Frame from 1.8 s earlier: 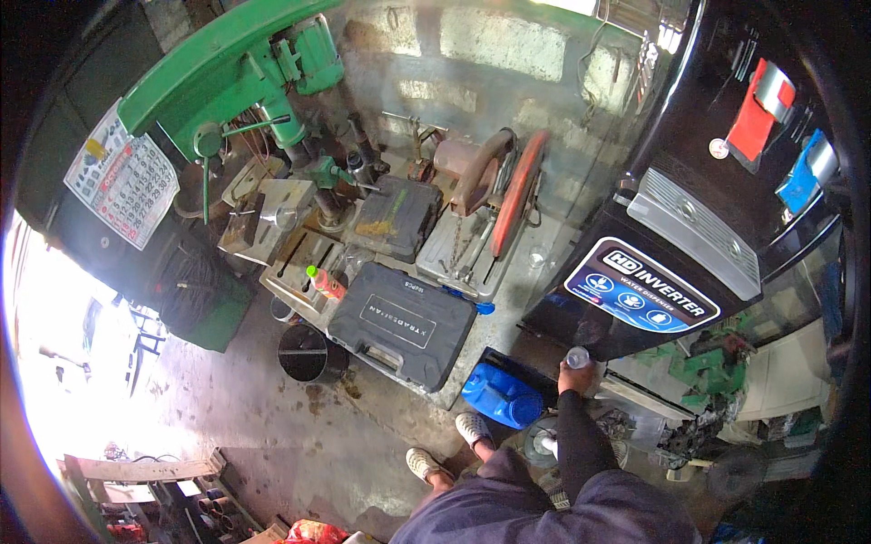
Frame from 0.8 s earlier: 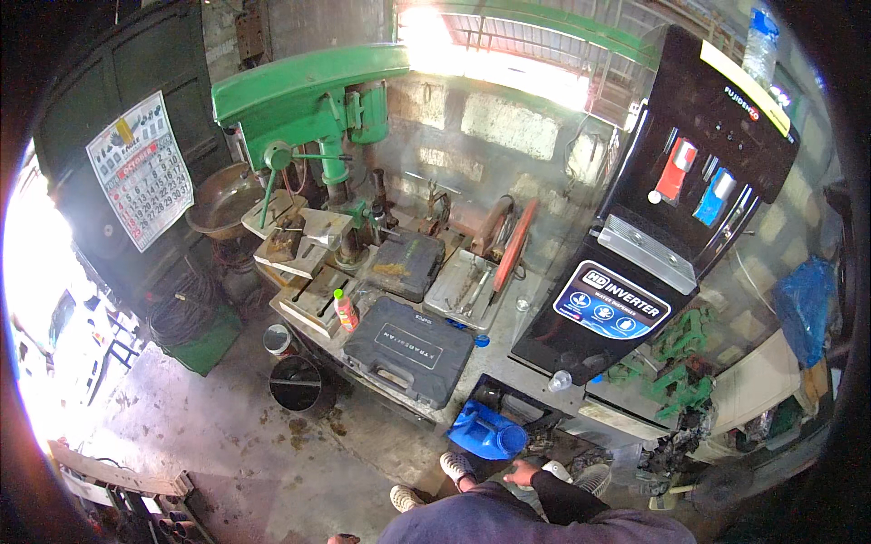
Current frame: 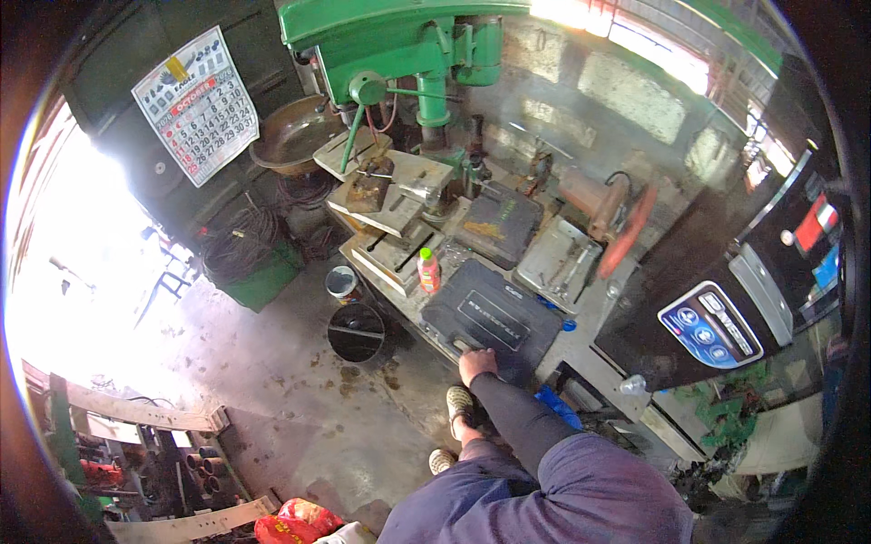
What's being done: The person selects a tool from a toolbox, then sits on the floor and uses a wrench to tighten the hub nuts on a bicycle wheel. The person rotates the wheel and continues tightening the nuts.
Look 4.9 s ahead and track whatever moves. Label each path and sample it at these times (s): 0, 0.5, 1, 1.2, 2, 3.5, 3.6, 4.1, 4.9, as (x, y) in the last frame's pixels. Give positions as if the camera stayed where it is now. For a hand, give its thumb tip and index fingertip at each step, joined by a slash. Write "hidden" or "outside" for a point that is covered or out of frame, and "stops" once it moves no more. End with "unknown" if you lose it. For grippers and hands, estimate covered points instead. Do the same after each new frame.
grey socket set case: (490, 321) (499, 304) (496, 264) (501, 268) (529, 291) (507, 289) stops
white foam sheet: hidden (473, 312) (473, 312) (473, 312) (473, 312) (514, 289) (518, 284) (489, 337) (489, 339)
left hand: (388, 515)/(388, 515) (369, 487)/(367, 486) (346, 438)/(345, 444) (353, 458)/(354, 459) (384, 492)/(385, 496) (324, 477)/(323, 478) (322, 468)/(321, 466) (306, 451)/(306, 450) (331, 479)/(333, 485)
right hand: (464, 358)/(468, 356) (515, 305)/(522, 299) (577, 264)/(581, 262) (543, 241)/(548, 229) (489, 356)/(488, 329) (526, 307)/(528, 305) (535, 301)/(537, 300) (471, 355)/(488, 339) (546, 239)/(543, 246)

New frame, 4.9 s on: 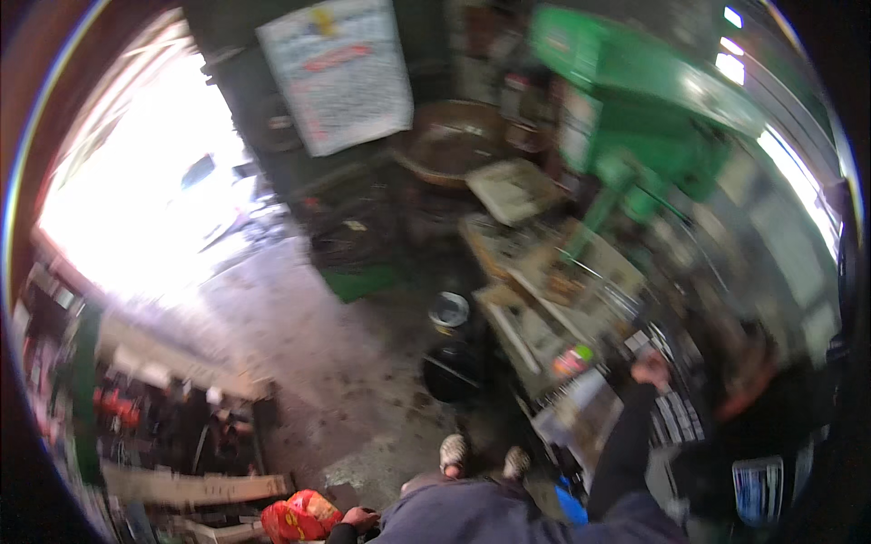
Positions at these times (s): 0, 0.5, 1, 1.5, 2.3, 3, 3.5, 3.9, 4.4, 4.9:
small metal socket bit: hidden (594, 381) (496, 429) hidden hidden hidden hidden hidden (621, 370) hidden
dark grey rag: hidden hidden (486, 455) (405, 453) (354, 475) hidden hidden hidden hidden hidden
left hand: (380, 514)/(378, 516) (369, 484)/(367, 485) (501, 436)/(503, 426) (421, 421)/(416, 426) (370, 461)/(363, 464) (359, 457)/(356, 456) (359, 458)/(353, 459) (354, 469)/(347, 472) (371, 469)/(365, 471) (371, 466)/(366, 465)
right hand: (667, 346)/(663, 353) (609, 376)/(604, 379) (504, 428)/(495, 432) (588, 427)/(586, 429) (598, 422)/(605, 421) (595, 425)/(601, 423) (606, 394)/(611, 392) (619, 366)/(628, 366) (624, 371)/(624, 371) (600, 399)/(601, 398)

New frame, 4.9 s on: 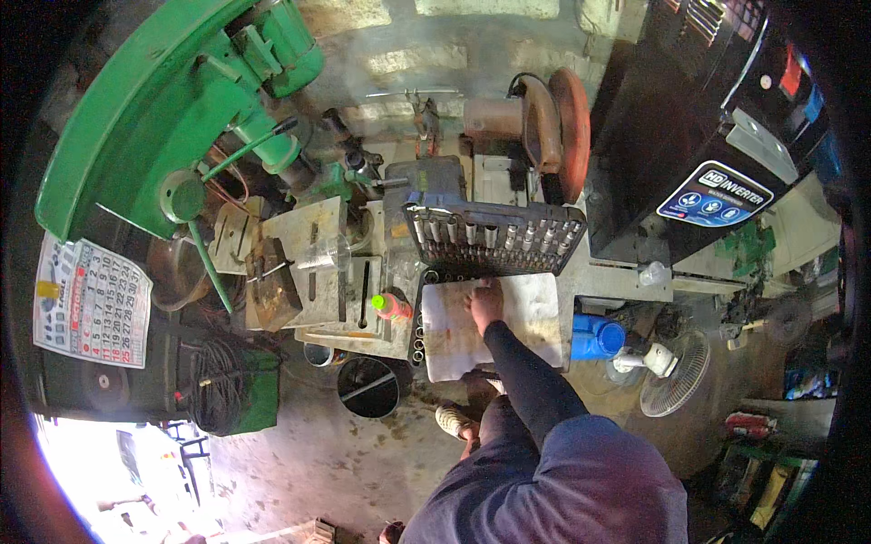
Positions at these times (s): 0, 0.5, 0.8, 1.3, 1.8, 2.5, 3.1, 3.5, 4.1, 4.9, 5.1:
white foam sheet: (493, 325) (489, 325) (484, 309) (497, 243) (502, 255) (502, 255) hidden hidden hidden hidden hidden
black-handled socket driver: hidden hidden hidden hidden hidden (508, 316) (359, 487) (291, 528) (217, 504) outside (198, 538)
small metal socket bit: hidden hidden hidden hidden hidden hidden hidden hidden hidden (186, 489) (177, 508)
dark grey rag: hidden hidden hidden hidden hidden (496, 520) (399, 527) (304, 527) (226, 513) outside (205, 541)
left hand: (404, 514)/(404, 516) (403, 513)/(400, 512) (397, 509)/(397, 509) (428, 524)/(428, 524) (478, 528)/(476, 527) (467, 515)/(467, 517) (364, 520)/(364, 510) (304, 532)/(292, 521) (219, 513)/(215, 503) outside outside
right hand: (468, 290)/(469, 288) (479, 380)/(476, 369) (487, 369)/(477, 340) (491, 288)/(485, 271) (495, 291)/(487, 289) (509, 334)/(501, 327) (366, 491)/(355, 487) (294, 525)/(293, 526) (216, 503)/(229, 501) (182, 486)/(183, 487) (172, 503)/(174, 505)

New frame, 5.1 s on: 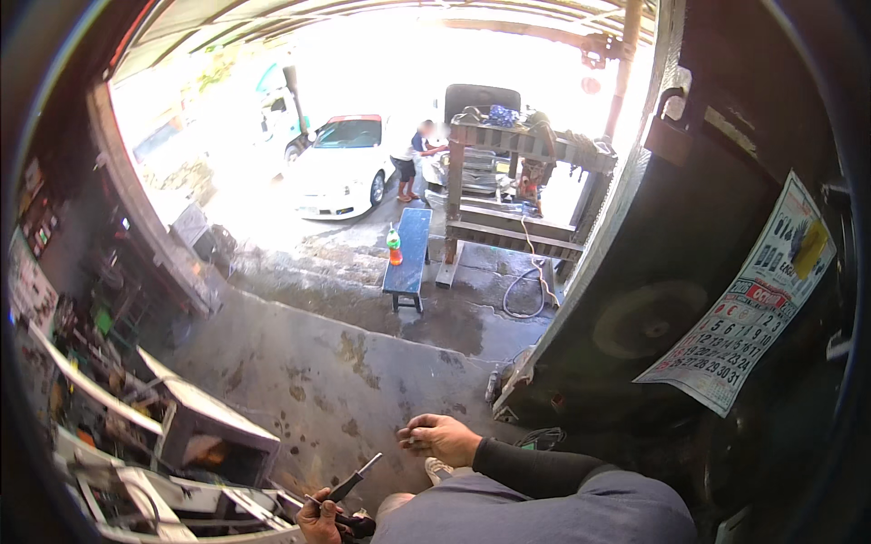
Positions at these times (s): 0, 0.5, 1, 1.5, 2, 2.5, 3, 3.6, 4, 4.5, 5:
black-handled socket driver: (346, 487) (293, 355) (227, 286) (169, 286) (146, 275) (127, 298) (117, 332) (90, 374) hidden hidden hidden
small metal socket bit: (404, 439) (324, 331) (254, 270) (183, 269) (156, 263) (129, 306) (112, 341) hidden hidden hidden hidden
dark grey rag: (357, 525) (264, 449) (208, 381) (177, 330) (148, 302) hidden hidden hidden hidden (104, 477) hidden
left hand: (327, 499)/(325, 490) (274, 367)/(276, 362) (214, 296)/(217, 293) (160, 298)/(161, 300) (141, 274)/(140, 275) (127, 292)/(128, 293) (114, 357)/(118, 366) (108, 424)/(112, 428) (106, 452)/(110, 454) (90, 496)/(95, 501) unknown
right hand: (415, 430)/(409, 428) (330, 316)/(329, 319) (257, 263)/(257, 267) (184, 262)/(186, 267) (143, 281)/(154, 275) (129, 293)/(131, 294) (116, 326)/(118, 335) (85, 375)/(87, 382) (71, 409)/(74, 416) (67, 446)/(70, 451) unknown

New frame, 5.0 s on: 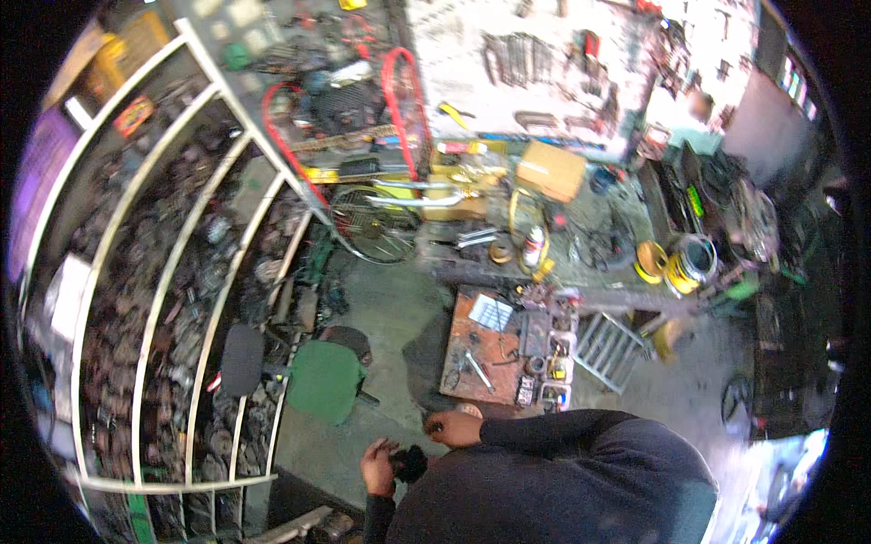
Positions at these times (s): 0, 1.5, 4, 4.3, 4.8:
black-handled socket driver: hidden (368, 429) (410, 430) (415, 432) (422, 404)
small metal socket bit: hidden (389, 426) (430, 429) (438, 428) (442, 395)
dark grey rag: (408, 464) (464, 320) stops
bicycle wheel with disc rotor: (373, 224) (373, 224) hidden (343, 255) (314, 273)
left hand: (383, 448)/(385, 444) (393, 373)/(404, 371) (370, 207)/(369, 208) (325, 220)/(324, 224) (266, 238)/(270, 232)
right hand: (431, 438)/(428, 429) (352, 420)/(360, 424) (393, 419)/(403, 423) (401, 425)/(411, 427) (408, 401)/(420, 402)

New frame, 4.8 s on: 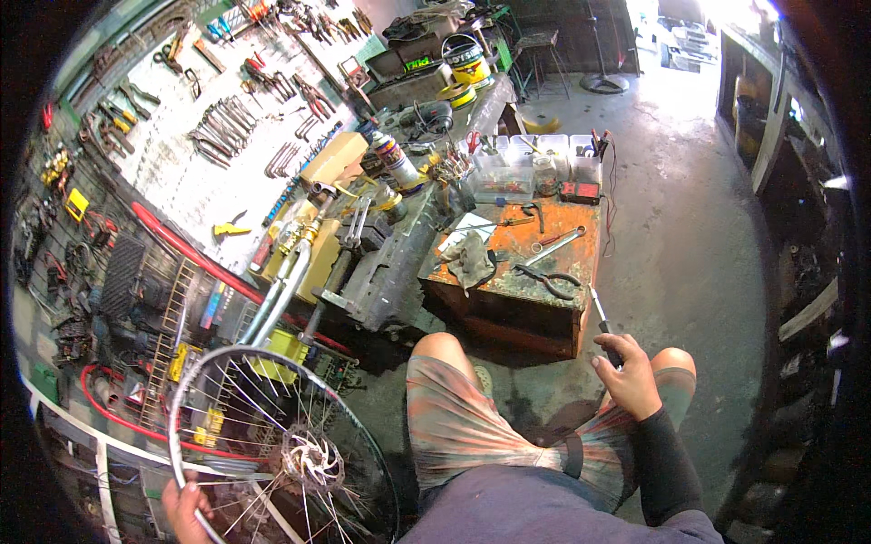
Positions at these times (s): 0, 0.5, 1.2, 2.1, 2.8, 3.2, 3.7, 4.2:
black-handled socket driver: (607, 335) (592, 308) hidden (696, 284) (564, 286) (552, 297) stops
small metal socket bit: (592, 290) (585, 259) hidden (647, 234) hidden hidden hidden hidden
bicycle wheel with disc rotor: (290, 460) (274, 419) (575, 318) (567, 324) (566, 335) stops
right hand: (599, 362)/(602, 341) (593, 319)/(583, 305) (747, 268)/(737, 271) (698, 307)/(703, 277) (571, 293)/(584, 278) (546, 291)/(561, 269) (546, 291)/(556, 268) (566, 290)/(561, 274)

